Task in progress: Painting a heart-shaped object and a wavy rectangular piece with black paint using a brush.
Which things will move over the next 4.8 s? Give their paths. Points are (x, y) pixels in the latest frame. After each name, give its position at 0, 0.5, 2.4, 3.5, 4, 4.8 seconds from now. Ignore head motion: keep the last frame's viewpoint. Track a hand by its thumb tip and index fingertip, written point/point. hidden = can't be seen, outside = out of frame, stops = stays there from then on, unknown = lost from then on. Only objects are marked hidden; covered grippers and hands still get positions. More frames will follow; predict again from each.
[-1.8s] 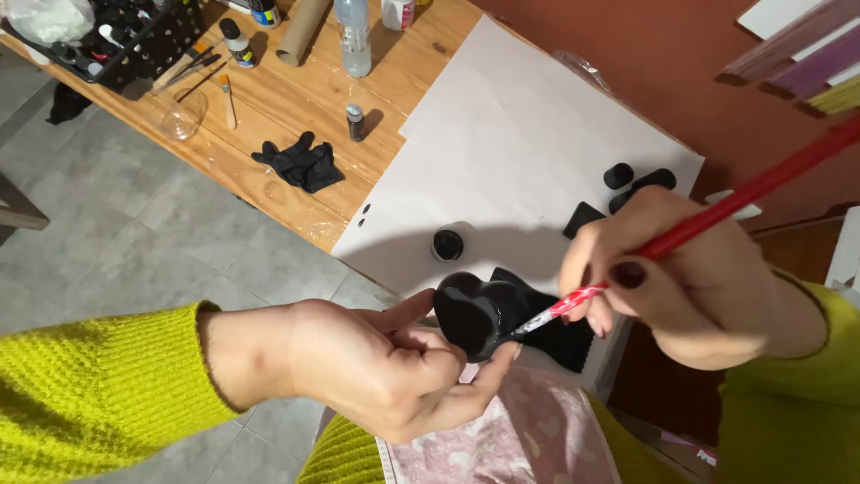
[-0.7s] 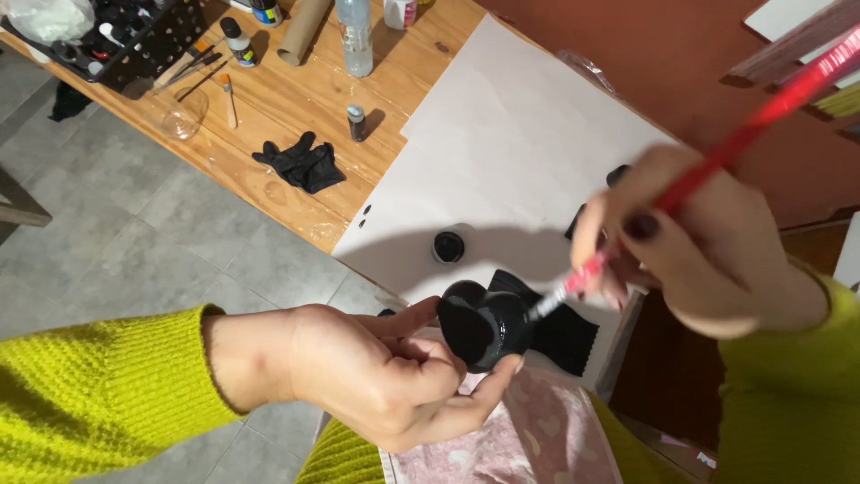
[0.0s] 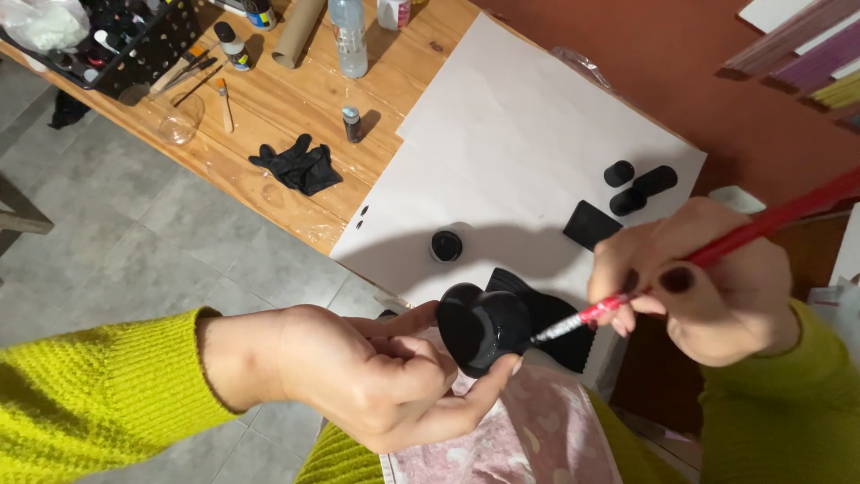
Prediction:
black heart-shaped dish: (484, 328) (484, 334) (474, 267) (473, 265) (470, 265) (464, 264)
red-handled paintbrush: (696, 261) (704, 239) (682, 359) (621, 436) (609, 444) (571, 444)
left hand: (413, 290)/(423, 321) (408, 293)/(420, 328) (439, 306)/(437, 294) (440, 321)/(405, 338) (445, 323)/(411, 338) (446, 324)/(418, 334)
right hand: (668, 254)/(658, 276) (660, 230)/(651, 267) (666, 358)/(683, 356) (594, 405)/(631, 410) (577, 413)/(608, 412) (542, 408)/(571, 403)

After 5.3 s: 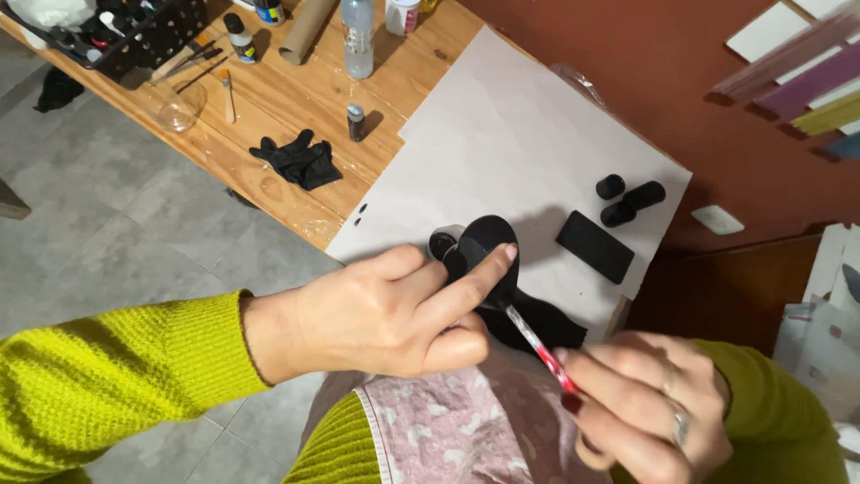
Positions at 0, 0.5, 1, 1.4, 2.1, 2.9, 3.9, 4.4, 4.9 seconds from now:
black heart-shaped dish: (486, 255) (487, 257) (492, 263) (489, 259) (491, 263) (498, 275) (499, 307) stops
red-handled paintbrush: (591, 418) (606, 432) (645, 422) (580, 418) (638, 412) (681, 405) (704, 401) (672, 454) (698, 376)
left hand: (463, 321)/(434, 326) (457, 317)/(427, 325) (449, 317)/(418, 326) (457, 317)/(423, 329) (455, 318)/(421, 338) (450, 319)/(413, 356) (455, 354)/(404, 375) (454, 357)/(404, 374) (453, 365)/(403, 378)
right hand: (564, 408)/(592, 407) (584, 417)/(617, 407) (628, 401)/(652, 399) (577, 410)/(594, 400) (621, 409)/(650, 395) (647, 380)/(686, 380) (693, 384)/(661, 360) (622, 444)/(671, 432) (692, 367)/(671, 361)

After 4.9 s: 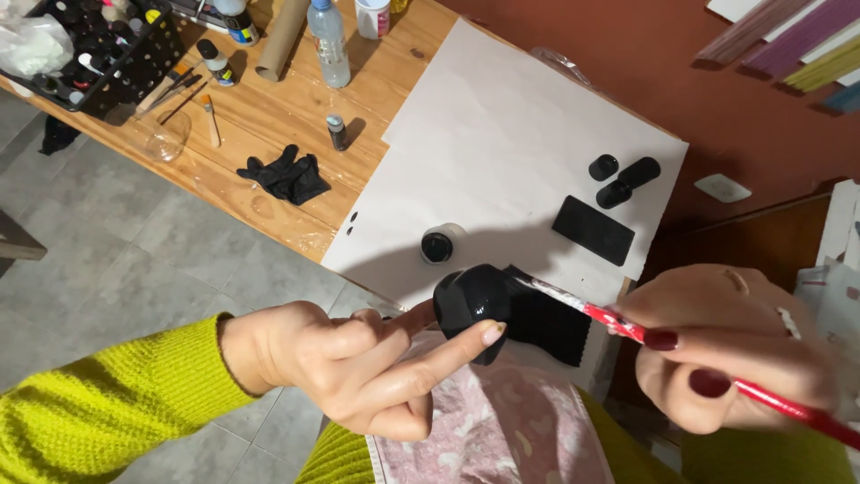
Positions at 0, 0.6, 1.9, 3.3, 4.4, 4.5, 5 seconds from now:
black heart-shaped dish: (472, 307) (466, 280) (457, 272) (432, 226) stops
red-handled paintbrush: (696, 360) (621, 449) (631, 447) (561, 346) (520, 352) (523, 375) (571, 365)
left hand: (424, 371)/(376, 388) (425, 336)/(381, 367) (405, 309)/(371, 353) (432, 279)/(375, 261) (436, 276)/(388, 254) (434, 278)/(390, 252) (438, 274)/(385, 247)
right hand: (689, 352)/(668, 347) (594, 453)/(617, 430) (591, 424)/(634, 421) (549, 334)/(553, 327) (514, 346)/(514, 337) (515, 348)/(515, 337) (559, 344)/(563, 334)

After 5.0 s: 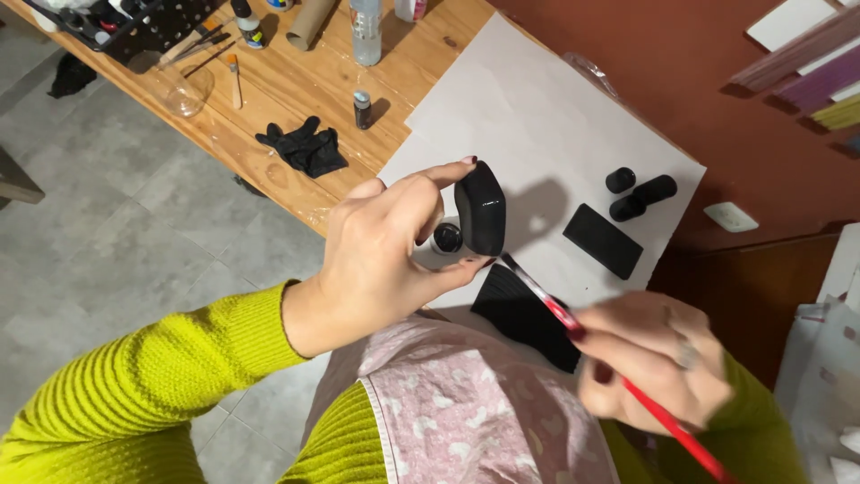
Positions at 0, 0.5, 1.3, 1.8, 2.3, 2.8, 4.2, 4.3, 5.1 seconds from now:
black heart-shaped dish: (480, 208) (469, 238) (468, 243) (501, 266) (507, 270) (509, 269) (507, 283) (506, 281) (488, 307)
red-handled paintbrush: (606, 363) (734, 306) (718, 303) (677, 283) (660, 295) (684, 307) (654, 307) (678, 295) (669, 308)
left hand: (478, 259)/(432, 224) (438, 280)/(405, 225) (425, 275)/(420, 234) (468, 301)/(431, 256) (472, 307)/(435, 256) (475, 306)/(436, 255) (465, 310)/(441, 259) (465, 310)/(441, 258) (422, 290)/(468, 264)
right hand: (594, 341)/(601, 332) (752, 319)/(736, 296) (718, 306)/(714, 286) (660, 276)/(668, 259) (642, 275)/(645, 277) (675, 299)/(669, 276) (629, 310)/(617, 284) (645, 303)/(629, 277) (646, 303)/(626, 289)

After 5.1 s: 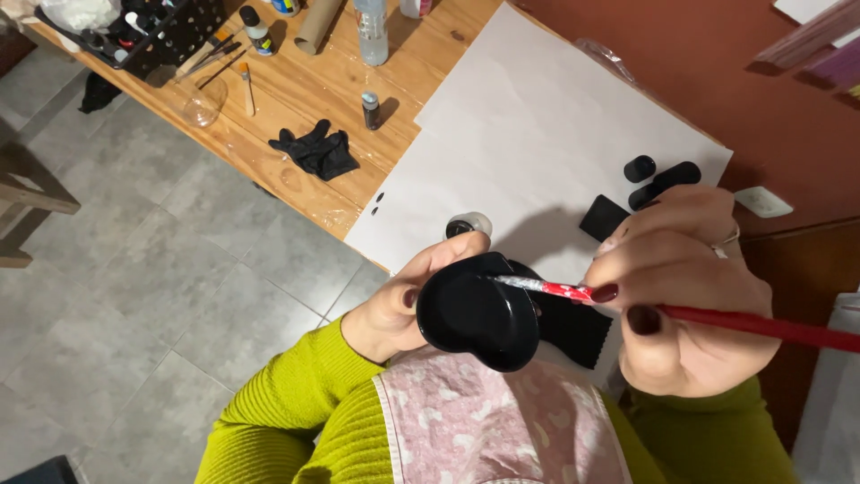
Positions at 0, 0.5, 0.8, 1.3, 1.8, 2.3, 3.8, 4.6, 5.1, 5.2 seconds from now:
black heart-shaped dish: (478, 311) (479, 317) (481, 318) (481, 323) (479, 298) (474, 278) (469, 281) (450, 191) (432, 181) (437, 209)
red-handled paintbrush: (652, 311) (647, 336) (622, 333) (613, 350) (660, 340) (596, 342) (648, 350) (689, 259) (727, 261) (739, 271)
left hand: (408, 297)/(460, 267) (412, 300)/(463, 272) (416, 298)/(469, 269) (420, 300)/(480, 270) (414, 302)/(471, 259) (411, 298)/(448, 249) (413, 278)/(448, 248) (398, 198)/(430, 200) (389, 187)/(420, 204) (388, 211)/(434, 207)
right hand: (622, 308)/(611, 290) (615, 325)/(601, 313) (605, 334)/(590, 313) (585, 341)/(581, 332) (645, 348)/(647, 318) (567, 344)/(560, 324) (629, 339)/(622, 341) (697, 263)/(688, 253) (728, 266)/(714, 255) (744, 272)/(731, 266)

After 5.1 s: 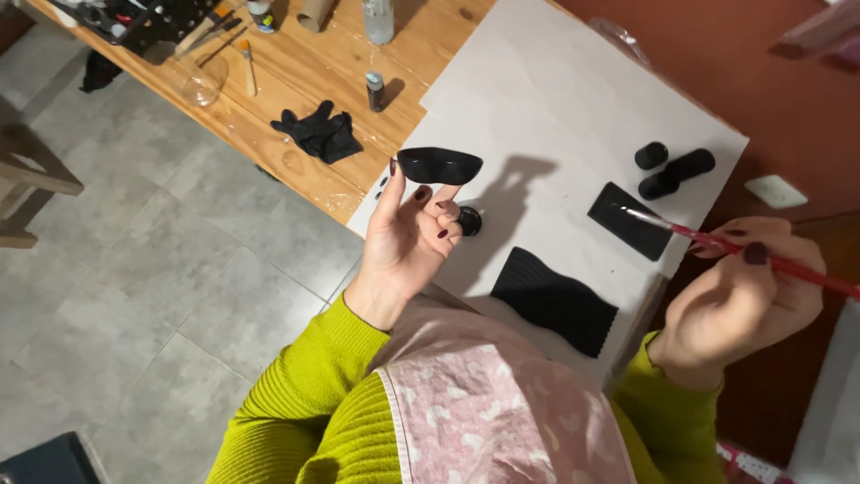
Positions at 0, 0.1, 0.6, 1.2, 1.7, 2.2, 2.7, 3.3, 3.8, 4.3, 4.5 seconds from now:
black heart-shaped dish: (439, 165) (445, 195) (491, 209) (526, 208) (523, 211) (496, 182) (513, 180) (525, 189) (497, 216) (440, 212) (440, 210)
red-handled paintbrush: (746, 253) (757, 264) (759, 283) (594, 224) (587, 225) (601, 236) (632, 229) (706, 240) (681, 259) (513, 230) (505, 228)
left hand: (395, 171)/(426, 189) (394, 196)/(442, 192) (448, 228)/(455, 191) (531, 255)/(466, 190) (535, 259)/(457, 205) (490, 225)/(446, 165) (475, 206)/(484, 154) (456, 205)/(514, 171) (432, 188)/(493, 204) (367, 193)/(440, 202) (366, 191)/(437, 199)
right hand: (748, 259)/(732, 247) (763, 265)/(749, 258) (752, 279)/(741, 272) (586, 199)/(546, 186) (577, 198)/(521, 187) (584, 208)/(553, 187) (587, 218)/(622, 176) (675, 229)/(698, 189) (662, 242)/(670, 211) (504, 230)/(506, 229) (494, 229)/(494, 228)

